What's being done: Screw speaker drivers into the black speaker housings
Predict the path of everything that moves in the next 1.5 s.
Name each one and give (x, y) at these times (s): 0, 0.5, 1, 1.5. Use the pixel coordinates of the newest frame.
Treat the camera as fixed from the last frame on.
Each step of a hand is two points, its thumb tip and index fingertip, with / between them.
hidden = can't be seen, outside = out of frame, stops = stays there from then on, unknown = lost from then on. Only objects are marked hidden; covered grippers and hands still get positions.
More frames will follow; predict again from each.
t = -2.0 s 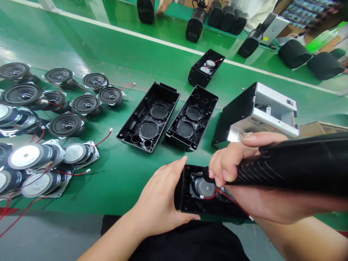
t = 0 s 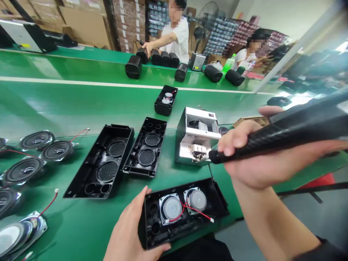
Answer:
black electric screwdriver: (288, 129) (267, 122) (264, 123) (260, 129)
right hand: outside/(250, 114) (296, 132)/(235, 117) (296, 126)/(237, 117) (296, 136)/(226, 123)

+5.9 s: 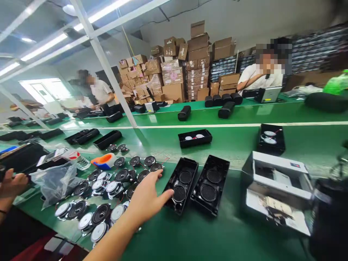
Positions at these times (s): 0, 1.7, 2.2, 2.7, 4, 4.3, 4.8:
round speaker driver with red wire: hidden hidden (250, 258) outside hidden outside outside
round speaker driver with red wire: hidden hidden hidden (176, 229) outside outside outside
left hand: (169, 189)/(164, 171) (143, 145)/(141, 142) unknown

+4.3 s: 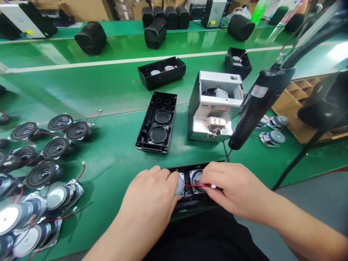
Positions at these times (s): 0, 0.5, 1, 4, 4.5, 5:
black electric screwdriver: (256, 105) (256, 105) (256, 105) hidden hidden (319, 132)
left hand: (172, 196)/(178, 182) (168, 199)/(177, 178) (167, 197)/(176, 178) (193, 187)/(197, 175) (195, 189)/(195, 176) (195, 190)/(196, 175)
right hand: (206, 182)/(203, 187) (209, 188)/(197, 184) (212, 190)/(202, 182) unknown

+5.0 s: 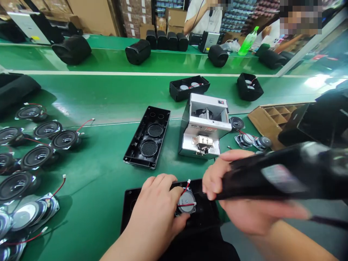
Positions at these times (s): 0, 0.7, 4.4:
black electric screwdriver: (277, 176) (268, 108) (298, 105)

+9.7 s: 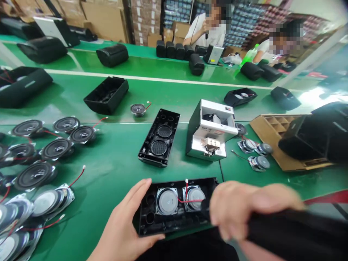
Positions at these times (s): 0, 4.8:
black speaker housing: (179, 207) (190, 203)
round speaker driver with red wire: (167, 201) (176, 201)
left hand: (156, 224)/(150, 180) (174, 212)/(170, 193)

